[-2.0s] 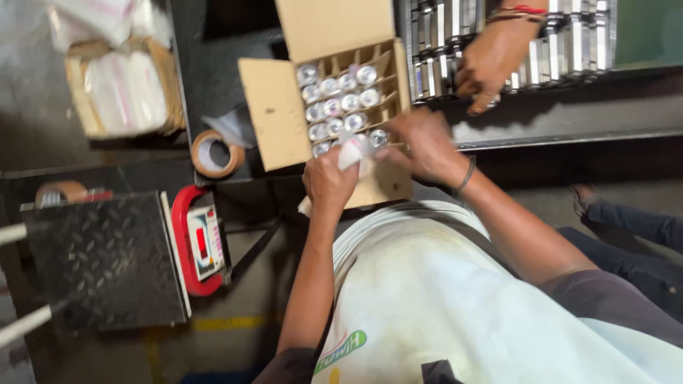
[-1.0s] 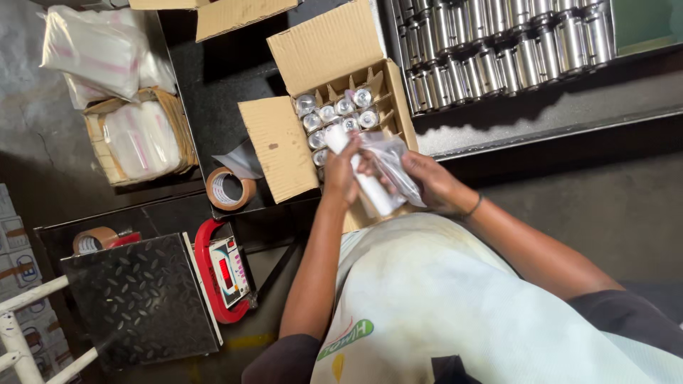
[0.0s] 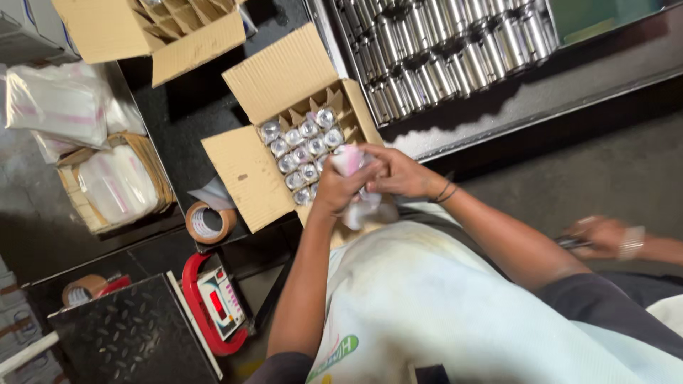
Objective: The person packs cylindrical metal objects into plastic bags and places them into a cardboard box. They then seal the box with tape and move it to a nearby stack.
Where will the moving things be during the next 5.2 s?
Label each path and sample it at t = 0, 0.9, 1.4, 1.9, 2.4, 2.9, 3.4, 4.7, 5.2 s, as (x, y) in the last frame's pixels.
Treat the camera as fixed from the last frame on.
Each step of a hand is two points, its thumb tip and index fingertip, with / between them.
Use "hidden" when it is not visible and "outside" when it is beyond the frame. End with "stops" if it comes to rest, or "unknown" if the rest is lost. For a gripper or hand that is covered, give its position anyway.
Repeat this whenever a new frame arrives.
folded bundle of plastic bags: (348, 176) (310, 192) (311, 222) (210, 197) (310, 224) (306, 159) (314, 194) (323, 185) (293, 159)
steel cylinder: hidden (329, 168) (299, 116) (298, 115) (285, 122) stops
steel cylinder: hidden hidden hidden hidden hidden (391, 71) (327, 137) (302, 112) (302, 112)
small clear plastic bag: (363, 205) (325, 162) (301, 107) (304, 113) hidden hidden hidden hidden hidden
small clear plastic bag: (212, 194) (212, 194) (212, 194) (233, 183) (317, 199) (323, 128) (320, 136) hidden hidden
small clear plastic bag: hidden hidden hidden hidden hidden hidden hidden (358, 164) (320, 136)
left hand: (360, 163)/(353, 150) (300, 160)/(306, 164) (301, 190)/(307, 196) (222, 185)/(213, 197) (315, 196)/(312, 191) (321, 149)/(316, 147) (304, 157)/(309, 162) (335, 152)/(335, 150) (306, 148)/(303, 155)
right hand: (371, 175)/(365, 141) (334, 150)/(333, 134) (303, 136)/(299, 92) (293, 113)/(310, 102) (326, 199)/(307, 175) (400, 72)/(408, 89) (334, 139)/(336, 120) (362, 145)/(365, 138) (389, 50)/(412, 48)

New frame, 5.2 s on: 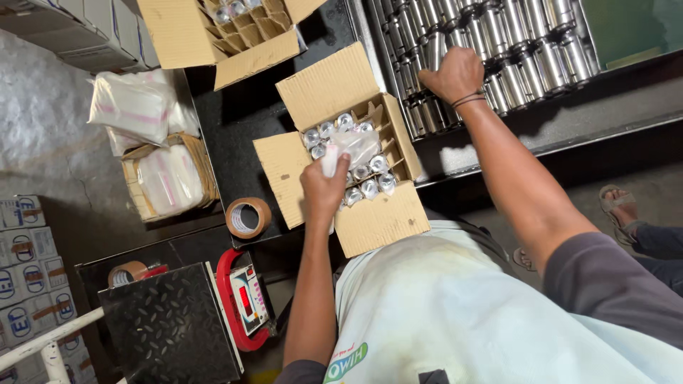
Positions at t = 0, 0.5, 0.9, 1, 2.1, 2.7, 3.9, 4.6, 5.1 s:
folded bundle of plastic bags: (330, 165) (354, 180) (354, 214) (359, 213) (358, 177) (373, 174) (379, 201) (348, 177) (365, 196)
steel cylinder: (435, 53) (379, 178) (352, 115) (361, 113) stops
steel cylinder: hidden hidden hidden hidden hidden hidden hidden (440, 111) (401, 196)
small clear plastic bag: (357, 146) (376, 172) (351, 117) (361, 112) hidden hidden hidden hidden hidden
small clear plastic bag: hidden hidden hidden hidden (392, 185) (366, 143) hidden hidden hidden
small clear plastic bag: hidden hidden hidden hidden hidden hidden (385, 176) (376, 161) (395, 188)
left hand: (344, 156)/(340, 162) (350, 153)/(354, 147) (356, 183)/(358, 183) (359, 186)/(364, 183) (371, 171)/(370, 170) (386, 171)/(381, 164) (367, 177)/(374, 166) (361, 170)/(352, 168) (365, 166)/(373, 165)
right hand: (427, 71)/(451, 70) (383, 160)/(376, 152) (344, 117)/(352, 104) (360, 110)/(374, 94) (395, 163)/(384, 144) (410, 177)/(417, 161) (392, 159)/(396, 161) (436, 123)/(449, 135) (408, 171)/(396, 175)

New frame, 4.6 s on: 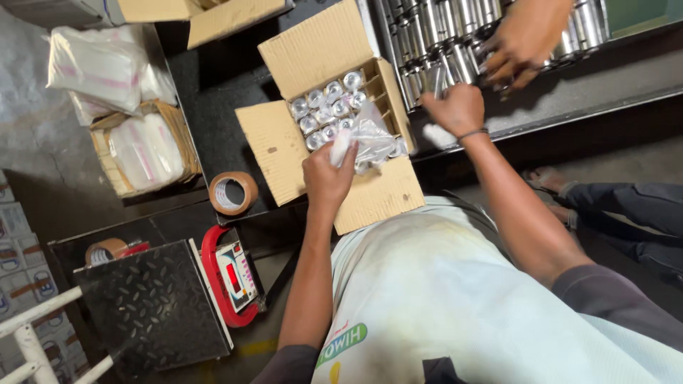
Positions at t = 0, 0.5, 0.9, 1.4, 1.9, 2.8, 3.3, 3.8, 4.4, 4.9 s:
folded bundle of plastic bags: (339, 150) (356, 170) (351, 192) (351, 168) (340, 143) (347, 188) (362, 133) (335, 147) (364, 153) (347, 180)
steel cylinder: (437, 81) (393, 171) (388, 129) stops
steel cylinder: hidden hidden hidden hidden (451, 67) (381, 112) stops
steel cylinder: hidden hidden hidden hidden hidden hidden hidden (461, 36) (383, 130) (375, 89)
small clear plastic bag: (369, 133) (388, 163) (389, 129) hidden hidden hidden hidden hidden hidden hidden
small clear plastic bag: hidden hidden hidden (386, 156) (370, 134) (381, 112) hidden hidden hidden hidden
small clear plastic bag: hidden hidden hidden hidden hidden hidden (376, 148) (368, 122) (362, 117) (372, 89)
left hand: (353, 144)/(344, 141) (356, 139)/(365, 139) (357, 168)/(361, 165) (371, 144)/(364, 143) (357, 139)/(350, 145) (353, 169)/(357, 162) (370, 134)/(365, 127) (352, 133)/(350, 133) (375, 157)/(375, 137) (348, 145)/(351, 147)
right hand: (432, 94)/(445, 107) (401, 145)/(388, 149) (397, 125)/(392, 118) (390, 148)/(402, 149) (444, 87)/(469, 91) (379, 125)/(377, 109) (382, 152)/(380, 137) (438, 30)/(475, 9) (400, 122)/(394, 131) (375, 101)/(380, 83)

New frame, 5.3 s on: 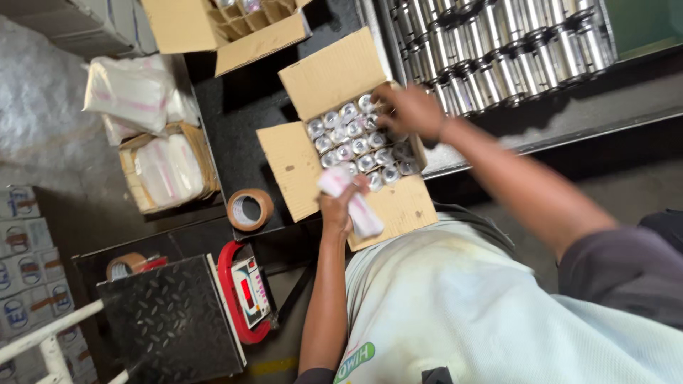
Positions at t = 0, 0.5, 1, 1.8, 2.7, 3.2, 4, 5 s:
cardboard box with dividers, white outside: (361, 141) (361, 141) (361, 141) (361, 141) (346, 191) (352, 192) (359, 192) (342, 193)
brown tape roll: (250, 210) (250, 210) (250, 210) (250, 210) (250, 210) (250, 210) (321, 165) (355, 188)
folded bundle of plastic bags: (351, 201) (378, 171) (366, 156) (338, 220) (272, 197) (310, 218) (330, 232) (321, 228)
steel cylinder: hidden hidden (438, 134) (391, 95) (386, 156) hidden hidden hidden
small clear plastic bag: hidden (390, 201) (391, 148) (393, 95) hidden hidden hidden hidden
left hand: (359, 180)/(359, 171) (393, 158)/(385, 159) (379, 149)/(375, 152) (348, 213)/(346, 218) (311, 207)/(249, 182) (342, 190)/(338, 168) (367, 197)/(354, 184) (381, 211)/(358, 193)
right hand: (370, 133)/(366, 115) (396, 176)/(390, 151) (469, 109)/(453, 121) (381, 102)/(398, 79) (376, 149)/(386, 113) (422, 176)/(435, 166) (348, 178)/(340, 172) (363, 169)/(365, 167)

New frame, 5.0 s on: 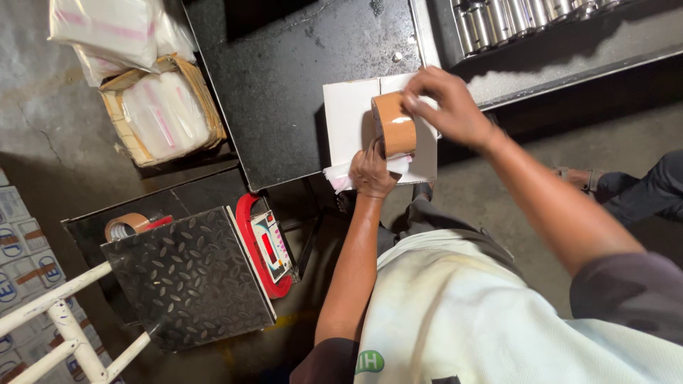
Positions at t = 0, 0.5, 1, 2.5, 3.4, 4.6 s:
brown tape roll: (394, 125) (393, 120) (393, 119) hidden (314, 190) (277, 155)
folded bundle of plastic bags: (344, 176) (344, 174) (344, 172) hidden (341, 262) (314, 301)
left hand: (410, 154)/(384, 136) (407, 150)/(386, 133) (410, 148)/(384, 134) (395, 172)/(384, 164) (328, 210)/(331, 209) (295, 291)/(277, 303)
right hand: (402, 102)/(403, 100) (416, 138)/(417, 132) (421, 132)/(422, 134) (330, 86)/(347, 79) (308, 212)/(311, 195) (192, 177)/(210, 173)

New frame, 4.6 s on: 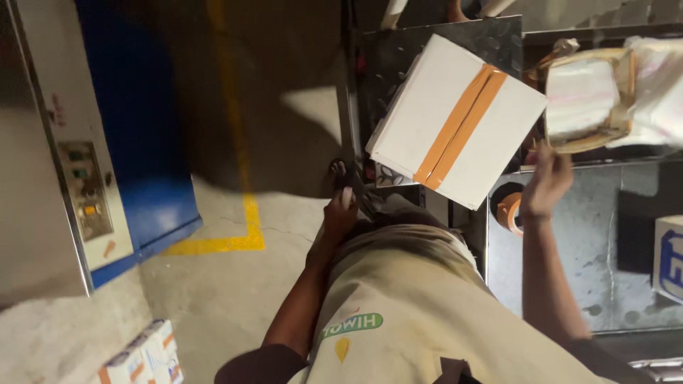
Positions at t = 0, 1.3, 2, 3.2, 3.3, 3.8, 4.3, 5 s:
cardboard box with dividers, white outside: (459, 123) (244, 364) outside hidden hidden hidden hidden hidden
partly filled cardboard box with dividers: (670, 258) (670, 258) (670, 258) (670, 258) (670, 258) (605, 291) (577, 338) (569, 336)
folded bundle of plastic bags: (347, 198) outside outside (220, 217) (243, 230) (514, 241) (488, 245) (536, 241)
left hand: (358, 178)/(352, 158) outside/(251, 383) outside (238, 227)/(225, 220) (259, 236)/(251, 230) (516, 260)/(559, 244) (473, 264)/(519, 253) (532, 261)/(548, 255)
right hand: (546, 142)/(535, 153) (175, 360)/(189, 365) outside (436, 370)/(438, 367) (521, 365)/(526, 359) (496, 278)/(519, 280) (455, 336)/(480, 333) (484, 328)/(488, 323)

